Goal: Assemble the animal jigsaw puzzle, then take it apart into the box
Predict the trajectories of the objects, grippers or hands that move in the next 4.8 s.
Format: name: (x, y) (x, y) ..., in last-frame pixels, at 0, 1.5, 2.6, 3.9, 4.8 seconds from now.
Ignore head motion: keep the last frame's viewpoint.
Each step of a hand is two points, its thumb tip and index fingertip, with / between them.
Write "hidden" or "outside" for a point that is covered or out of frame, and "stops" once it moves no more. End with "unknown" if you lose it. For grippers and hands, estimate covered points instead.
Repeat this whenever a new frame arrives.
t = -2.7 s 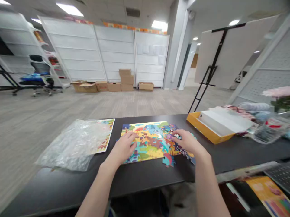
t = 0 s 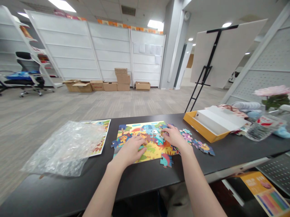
teal patterned puzzle piece: hidden hidden (160, 131) (139, 153) (135, 154)
left hand: (145, 148)/(146, 147) (138, 143)/(139, 142) (129, 143)/(131, 142) (131, 149)/(132, 149) (132, 165)/(133, 153)
right hand: (164, 134)/(162, 132) (163, 131)/(166, 132) (162, 129)/(162, 129) (141, 155)/(142, 151) (139, 159)/(137, 153)

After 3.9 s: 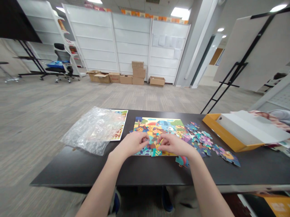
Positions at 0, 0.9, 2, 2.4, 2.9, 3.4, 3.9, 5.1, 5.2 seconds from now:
dark purple puzzle piece: hidden hidden hidden hidden (190, 136) (203, 132) hidden hidden hidden
teal puzzle piece with yellow leaves: hidden hidden hidden hidden hidden hidden (189, 135) (161, 147) (161, 147)
left hand: (148, 142)/(148, 142) (147, 156)/(149, 145) (152, 156)/(152, 147) (151, 155)/(152, 146) (152, 155)/(152, 147) (151, 155)/(152, 147) (152, 155)/(152, 147) (157, 159)/(158, 149) (158, 158)/(159, 150)
right hand: (158, 149)/(159, 146) (155, 152)/(153, 146) (177, 136)/(175, 135) (191, 134)/(190, 134) (187, 141)/(187, 134) (201, 132)/(201, 129) (185, 139)/(186, 133) (166, 148)/(163, 146) (166, 148)/(163, 146)

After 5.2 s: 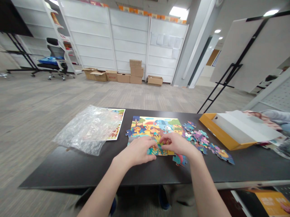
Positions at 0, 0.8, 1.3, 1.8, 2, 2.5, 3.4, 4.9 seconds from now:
teal puzzle piece with yellow leaves: (159, 146) (158, 148) (158, 148) (158, 148) (158, 146) (152, 148) stops
right hand: (163, 147)/(160, 146) (162, 155)/(157, 144) (163, 154)/(159, 145) (161, 157)/(159, 145) (161, 156)/(159, 145) (185, 137)/(185, 131) (195, 142)/(203, 140) (204, 138)/(206, 142)

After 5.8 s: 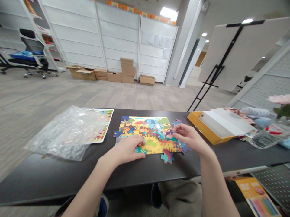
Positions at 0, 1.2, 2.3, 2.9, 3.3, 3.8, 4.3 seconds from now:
teal and red puzzle piece: (167, 157) (167, 157) (167, 151) (200, 136) hidden hidden hidden
teal puzzle piece with pink flower: (171, 133) (153, 145) (152, 148) stops
left hand: (144, 155)/(143, 148) (146, 156)/(147, 149) (148, 154)/(147, 147) (148, 154)/(150, 145) stops
right hand: (172, 135)/(174, 134) (150, 149)/(153, 143) (167, 160)/(167, 151) (202, 132)/(199, 131) (195, 129)/(195, 127) (177, 132)/(180, 129) (181, 133)/(181, 130)

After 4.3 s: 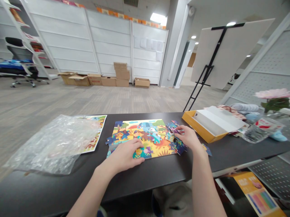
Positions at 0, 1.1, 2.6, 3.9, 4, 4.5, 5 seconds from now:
purple puzzle piece: hidden (194, 133) (151, 143) (153, 152) (154, 151) (184, 136) hidden
left hand: (142, 159)/(144, 149) (142, 158)/(143, 149) (148, 151)/(150, 140) (149, 159)/(150, 151) stops
right hand: (176, 134)/(176, 131) (195, 131)/(195, 132) (153, 146)/(154, 142) (154, 149)/(159, 148) (153, 149)/(159, 148) (187, 132)/(183, 132) (197, 135)/(198, 130)

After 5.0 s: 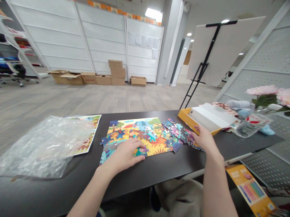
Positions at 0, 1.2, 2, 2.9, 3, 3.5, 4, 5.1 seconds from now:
blue puzzle piece with green leaves: hidden (183, 138) (187, 151) stops
light pink puzzle piece: hidden hidden hidden hidden hidden (179, 133) (177, 130) (140, 141)
left hand: (143, 157)/(145, 151) (143, 156)/(144, 151) (143, 157)/(145, 151) (144, 157)/(144, 151) (143, 157)/(144, 151) (143, 156)/(144, 150) (143, 158)/(145, 138) (136, 156)/(138, 145)
right hand: (192, 132)/(193, 128) (185, 135)/(184, 133) (184, 144)/(185, 145) (184, 138)/(184, 138) (184, 138)/(184, 137) (175, 135)/(174, 129) (172, 130)/(173, 130) (143, 141)/(145, 138)

